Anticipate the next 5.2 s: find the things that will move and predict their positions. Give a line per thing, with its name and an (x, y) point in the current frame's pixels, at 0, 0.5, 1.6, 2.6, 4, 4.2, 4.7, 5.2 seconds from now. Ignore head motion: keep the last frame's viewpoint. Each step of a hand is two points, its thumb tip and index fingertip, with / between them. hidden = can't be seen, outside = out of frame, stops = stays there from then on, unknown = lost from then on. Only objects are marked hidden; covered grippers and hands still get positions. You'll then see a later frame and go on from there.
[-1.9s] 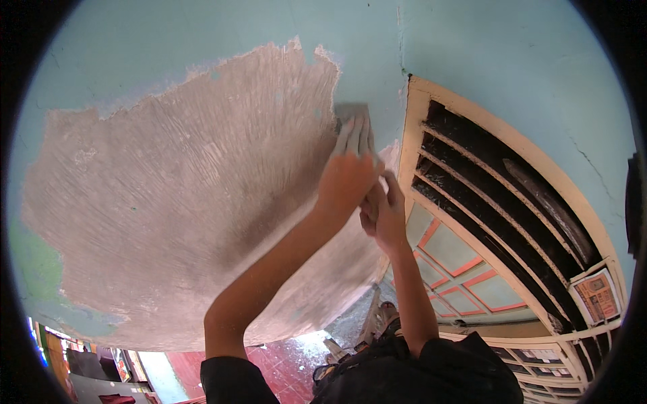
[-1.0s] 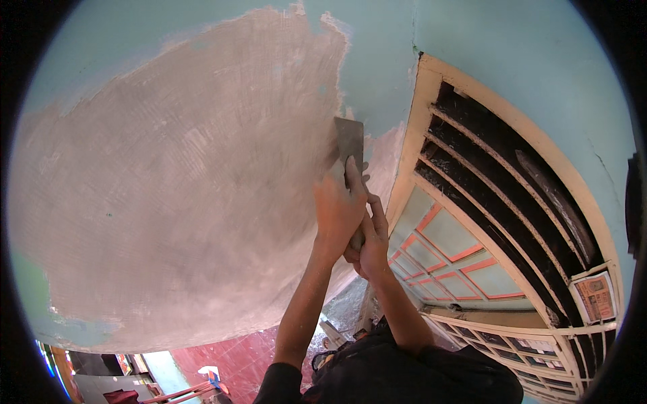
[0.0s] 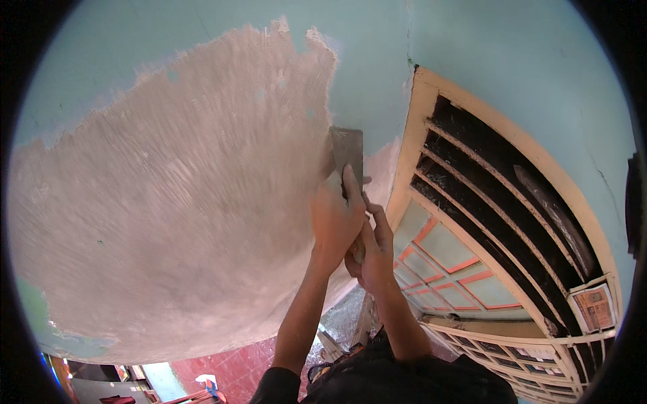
metal paint scraper with yellowish handle: (352, 183) (351, 195) (359, 174) (362, 150) (275, 310) (232, 306) (109, 304) (109, 306)
left hand: (352, 171)/(360, 192) (349, 177)/(356, 186) (360, 154)/(364, 171) (365, 126)/(363, 146) (268, 314)/(283, 300) (217, 310)/(240, 295) (65, 290)/(94, 268) (66, 284)/(93, 283)
right hand: (363, 217)/(354, 202) (364, 224)/(356, 211) (370, 206)/(361, 194) (377, 182)/(365, 176) (312, 332)/(304, 320) (274, 347)/(261, 325) (154, 355)/(130, 295) (154, 356)/(133, 316)

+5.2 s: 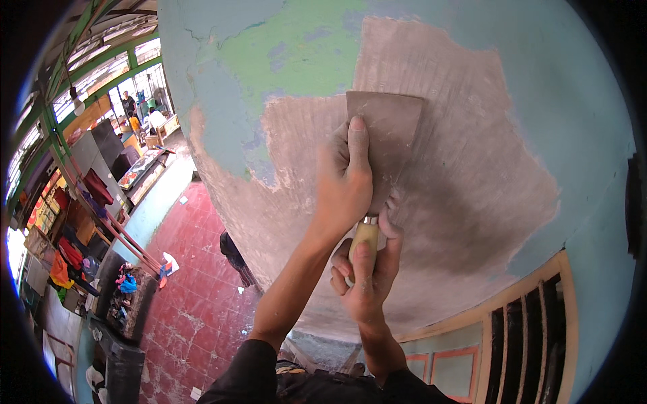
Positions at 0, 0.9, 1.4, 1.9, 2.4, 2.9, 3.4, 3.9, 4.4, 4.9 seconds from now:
metal paint scraper with yellowish handle: (379, 180) (367, 173) (363, 168) (368, 157) (368, 156) (367, 163) (364, 146) (373, 122) (373, 149) (369, 139)
left hand: (359, 120)/(374, 152) (351, 112)/(358, 156) (352, 103)/(363, 145) (356, 89)/(365, 129) (358, 86)/(364, 125) (358, 95)/(359, 133) (354, 77)/(357, 121) (358, 52)/(361, 98) (361, 76)/(363, 122) (356, 67)/(357, 115)
right hand: (362, 244)/(375, 205) (358, 234)/(355, 205) (351, 222)/(352, 199) (350, 212)/(350, 190) (352, 210)/(353, 183) (353, 215)/(352, 195) (345, 200)/(344, 180) (360, 180)/(354, 160) (359, 198)/(355, 178) (356, 196)/(350, 181)

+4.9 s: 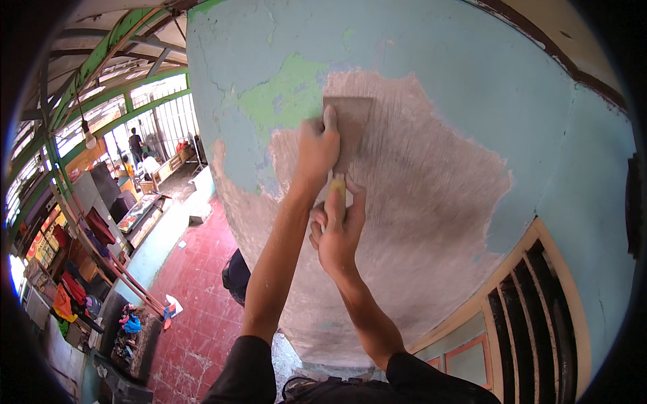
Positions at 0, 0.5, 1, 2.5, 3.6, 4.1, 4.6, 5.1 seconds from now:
metal paint scraper with yellowish handle: (343, 154) (346, 128) (349, 142) (343, 126) (360, 353) (333, 296) (429, 184) (434, 173)
left hand: (330, 106)/(334, 139) (331, 83)/(337, 116) (334, 95)/(340, 128) (330, 81)/(341, 109) (242, 362)/(235, 363) (325, 284)/(340, 279) (430, 144)/(423, 166) (433, 132)/(424, 152)
right hand: (338, 189)/(334, 183) (339, 166)/(337, 157) (346, 175)/(343, 166) (337, 165)/(336, 154) (364, 364)/(366, 354) (341, 324)/(334, 312) (430, 215)/(403, 218) (433, 201)/(405, 205)

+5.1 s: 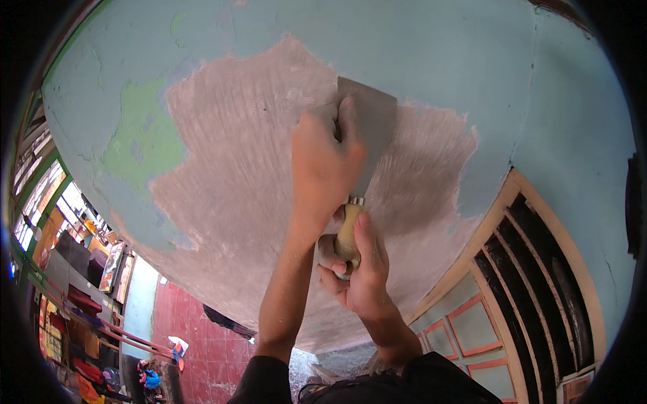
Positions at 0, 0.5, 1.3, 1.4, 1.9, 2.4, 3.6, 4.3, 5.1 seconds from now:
metal paint scraper with yellowish handle: (363, 165) (362, 176) (357, 169) (355, 168) (351, 173) (333, 169) (357, 166) (386, 188) (406, 181)
left hand: (347, 106)/(343, 137) (345, 110)/(338, 147) (338, 100)/(330, 133) (341, 100)/(332, 133) (337, 108)/(329, 136) (334, 98)/(324, 121) (360, 98)/(345, 121) (379, 125)/(366, 152) (395, 134)/(390, 167)
right hand: (369, 207)/(333, 220) (370, 219)/(349, 224) (366, 206)/(345, 218) (366, 206)/(344, 219) (361, 208)/(337, 226) (344, 205)/(308, 219) (366, 201)/(339, 215) (391, 221)/(372, 238) (416, 211)/(400, 229)

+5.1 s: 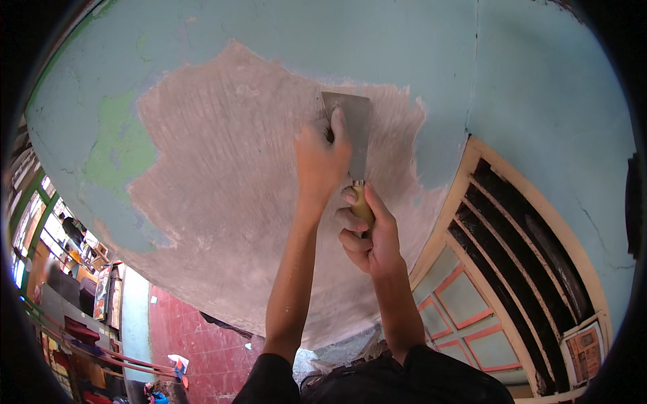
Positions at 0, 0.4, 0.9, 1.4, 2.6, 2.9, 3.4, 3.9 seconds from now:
metal paint scraper with yellowish handle: (356, 157) (363, 149) (368, 144) (359, 158) (386, 219) (385, 132) (357, 72) (324, 34)
left hand: (340, 115)/(340, 146) (345, 111)/(344, 144) (352, 108)/(349, 138) (342, 123)/(342, 145) (345, 351)/(343, 351) (347, 355)/(344, 346) (348, 348)/(344, 343) (351, 344)/(346, 338)
right hand: (370, 183)/(356, 201) (380, 179)/(365, 194) (384, 173)/(369, 188) (377, 183)/(358, 204) (391, 253)/(392, 240) (400, 164)/(398, 146) (384, 100)/(380, 77) (364, 60)/(350, 39)

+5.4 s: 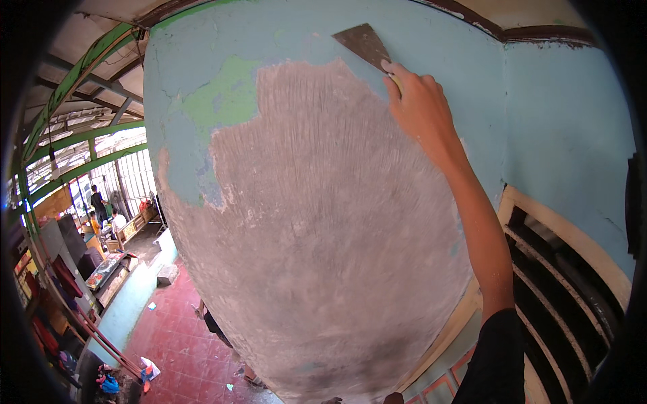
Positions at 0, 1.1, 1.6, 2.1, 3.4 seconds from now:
metal paint scraper with yellowish handle: (378, 59) (353, 51) (326, 72) (267, 63) (232, 91)
left hand: outside/(343, 398) outside/(341, 398) outside/(342, 401) outside/(343, 399) (228, 115)/(225, 107)
right hand: (390, 83)/(388, 66) (370, 74)/(367, 60) (357, 83)/(354, 70) (289, 70)/(288, 60) (240, 123)/(249, 122)

